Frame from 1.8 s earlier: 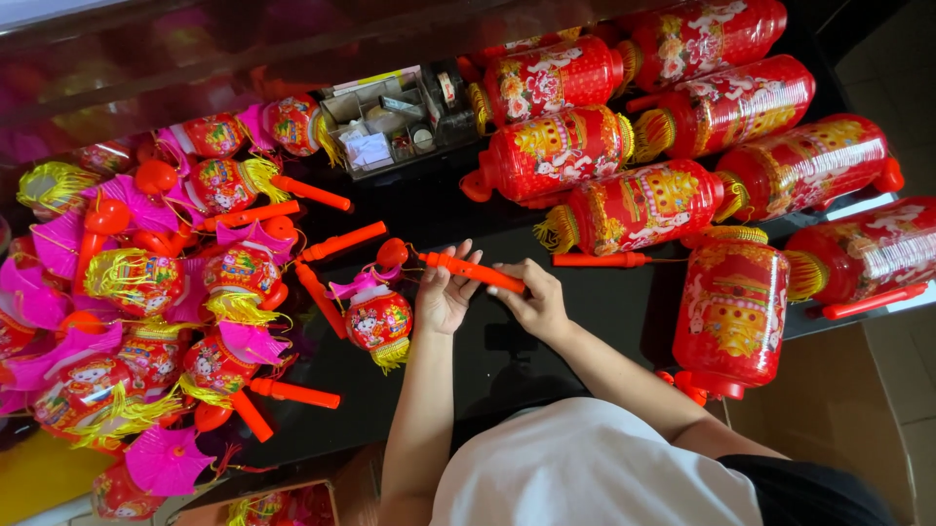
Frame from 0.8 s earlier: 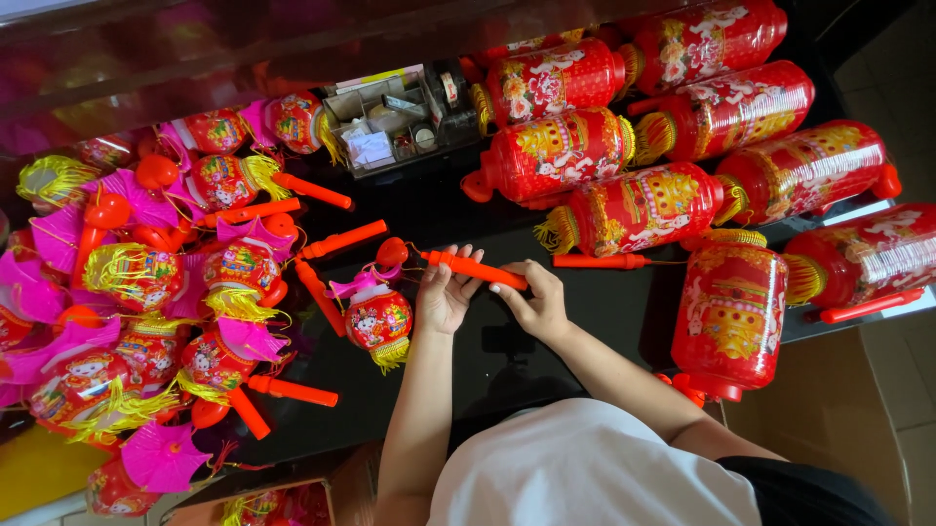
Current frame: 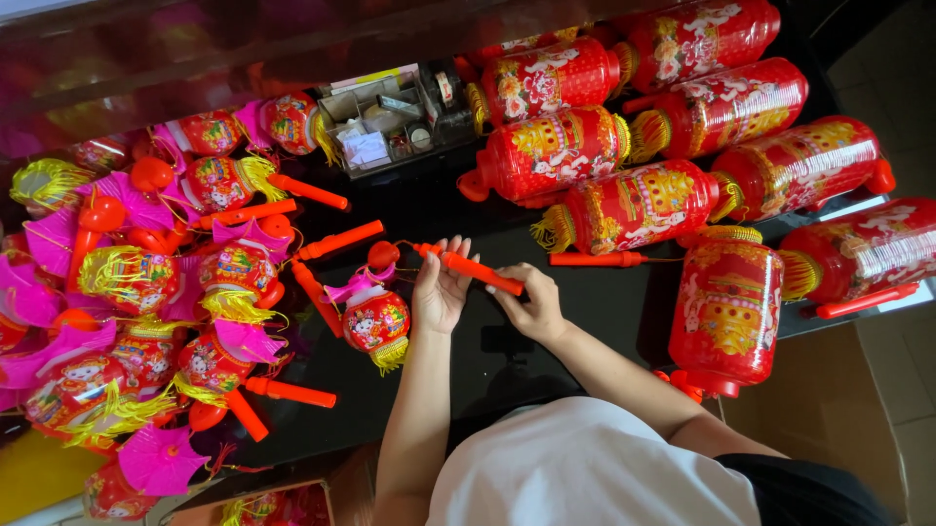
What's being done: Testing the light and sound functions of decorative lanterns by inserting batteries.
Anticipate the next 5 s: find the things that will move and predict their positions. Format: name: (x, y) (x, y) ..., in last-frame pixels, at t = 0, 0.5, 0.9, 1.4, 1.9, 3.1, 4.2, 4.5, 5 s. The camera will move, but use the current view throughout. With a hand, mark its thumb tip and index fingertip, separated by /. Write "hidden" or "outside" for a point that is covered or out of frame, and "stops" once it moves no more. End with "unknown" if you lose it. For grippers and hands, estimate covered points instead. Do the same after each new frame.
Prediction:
orange-red tubular lantern handle: (474, 270) (452, 316) (461, 236) (455, 273) (472, 242) (474, 273) stops
blue and white battery: hidden (437, 273) (442, 278) hidden hidden (475, 241) stops
blue and white battery: hidden hidden (452, 290) hidden hidden (487, 241) stops
left hand: (432, 255)/(444, 242) (414, 249)/(436, 245) (426, 243)/(454, 240) (431, 242)/(455, 244) (421, 243)/(444, 234) (429, 254)/(441, 243) (442, 257)/(438, 237) stops
right hand: (491, 285)/(499, 270) (461, 341)/(451, 328) (456, 221)/(460, 216) (441, 292)/(445, 259) (469, 257)/(474, 233) (489, 290)/(492, 281) (479, 287)/(483, 278) stops

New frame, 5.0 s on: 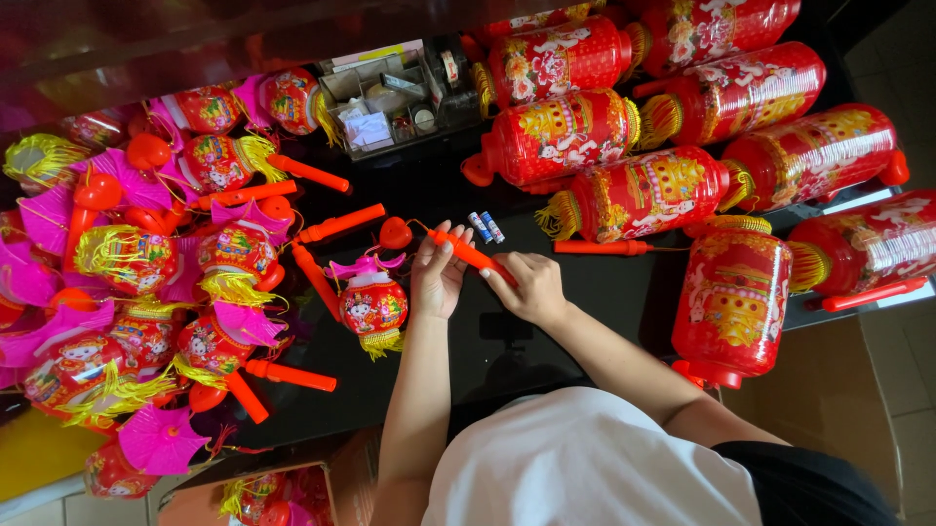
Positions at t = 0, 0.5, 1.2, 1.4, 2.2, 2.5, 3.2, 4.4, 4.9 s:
left hand: (449, 243)/(445, 222) (448, 243)/(444, 223) (449, 244)/(444, 224) (450, 243)/(445, 223) (450, 243)/(445, 223) (450, 243)/(445, 223) (452, 244)/(447, 224) (466, 251)/(454, 227) (469, 251)/(460, 226)

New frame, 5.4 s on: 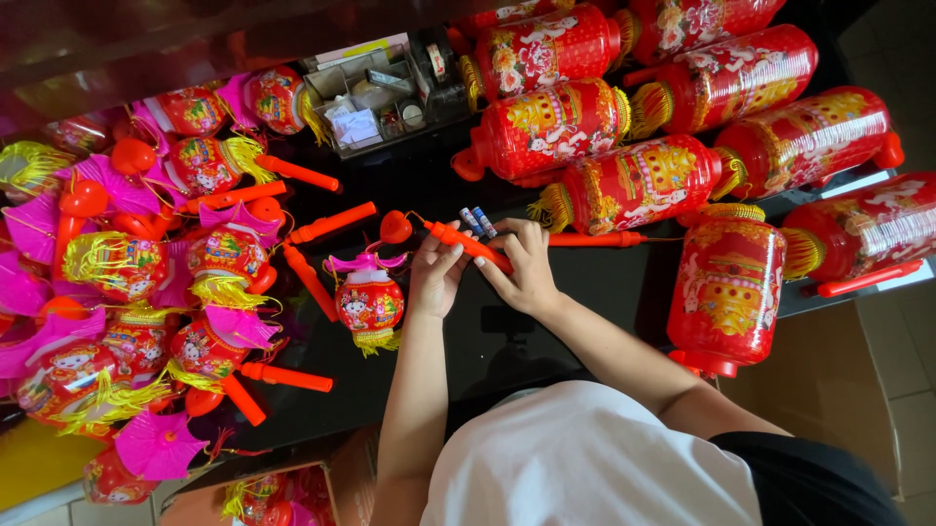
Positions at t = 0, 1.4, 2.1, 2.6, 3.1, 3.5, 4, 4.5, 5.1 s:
small red lantern with pink canopy: (369, 302) (369, 302) (396, 296) (416, 301) (447, 314) (445, 324) (437, 320) (436, 326) (256, 408)
orange-red tubular lantern handle: (469, 245) (471, 242) (495, 249) (496, 262) (513, 287) (526, 316) (523, 295) (480, 252) (265, 313)
left hand: (461, 248)/(455, 223) (416, 295)/(416, 284) (412, 303)/(385, 282) (441, 326)/(400, 289) (465, 312)/(424, 275) (447, 327)/(412, 321) (469, 337)/(418, 296) (452, 327)/(435, 299) (302, 403)/(261, 406)
right hand: (477, 261)/(492, 250) (482, 258)/(491, 249) (507, 261)/(487, 258) (504, 280)/(481, 261) (496, 298)/(495, 302) (503, 294)/(498, 278) (496, 305)/(492, 284) (480, 293)/(468, 279) (296, 357)/(274, 319)

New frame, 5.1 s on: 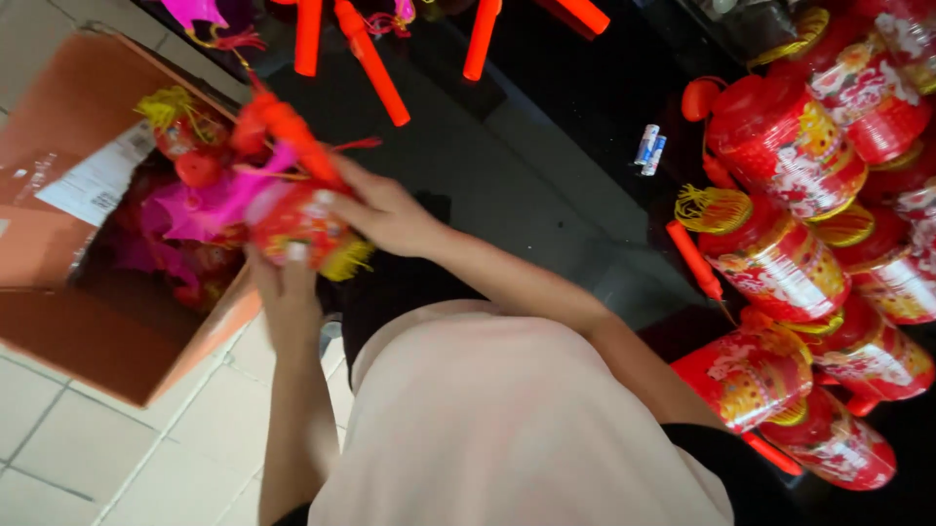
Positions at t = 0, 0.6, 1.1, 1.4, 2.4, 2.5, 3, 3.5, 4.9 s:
small red lantern with pink canopy: (290, 219) (238, 378) stops
orange-red tubular lantern handle: (300, 139) (270, 249) (250, 325) (250, 325) (250, 325) (250, 325) hidden hidden hidden
small red lantern with pink canopy: outside outside outside outside (282, 72) (272, 81) (293, 103) (253, 116) (462, 69)
small red lantern with pink canopy: (267, 111) (267, 111) (267, 111) (267, 111) hidden hidden hidden (230, 30) (344, 121)
small red lantern with pink canopy: outside outside outside outside outside outside outside hidden (333, 16)
left hand: (306, 251)/(258, 239) (244, 268)/(179, 282) (284, 317)/(237, 327) (301, 315)/(251, 329) (344, 142)/(267, 110) (345, 79)/(269, 27) outside outside outside/(151, 32)
right hand: (320, 199)/(310, 148) (313, 310)/(273, 293) (295, 329)/(291, 320) (309, 115)/(319, 82) unknown

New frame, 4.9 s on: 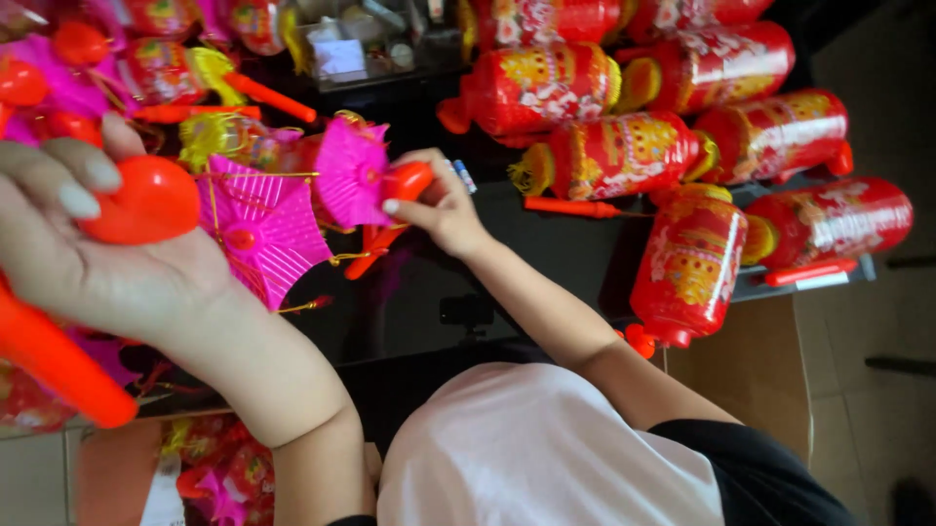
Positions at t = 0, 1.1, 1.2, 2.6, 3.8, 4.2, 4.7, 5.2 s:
small red lantern with pink canopy: (329, 172) (543, 92) (549, 98) (563, 173) (471, 311) (422, 263) (434, 217) (377, 169)
small red lantern with pink canopy: (252, 234) (294, 261) (280, 262) (166, 221) stops
left hand: outside/(65, 210) (157, 151)/(175, 103) (154, 151)/(170, 104) (391, 168)/(374, 132) (412, 266)/(414, 244) (423, 264)/(416, 248) (408, 202)/(442, 171) (472, 213)/(461, 149)
right hand: (388, 203)/(401, 166) (646, 90)/(712, 65) (654, 92)/(715, 75) (699, 147)/(694, 151) (537, 209)/(465, 176) (443, 316)/(426, 237) (446, 258)/(473, 127) (452, 218)/(458, 181)

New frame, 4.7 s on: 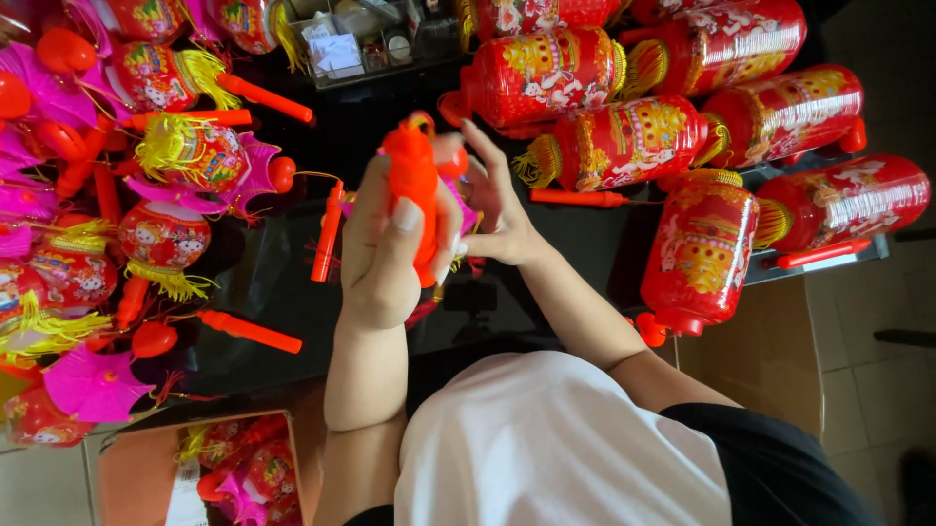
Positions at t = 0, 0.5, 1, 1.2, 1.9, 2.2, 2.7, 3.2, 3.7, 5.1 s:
small red lantern with pink canopy: (446, 219) (379, 168) (452, 259) (442, 251) (359, 214) (342, 208) stops
left hand: (416, 202)/(450, 166) (482, 209)/(469, 141) (458, 308)/(418, 181) (453, 249)/(420, 186) (408, 219)/(378, 196) (435, 172)/(445, 156) (441, 189)/(449, 158) (439, 186)/(448, 159) (436, 187)/(444, 164) (412, 178)/(413, 155)
right hand: (454, 254)/(478, 116) (460, 213)/(465, 174) (492, 191)/(472, 161) (489, 153)/(478, 133) (485, 168)/(462, 179) (483, 173)/(461, 184) (463, 189)/(454, 198) (457, 186)/(461, 214) (452, 187)/(456, 213) (461, 191)/(463, 195)

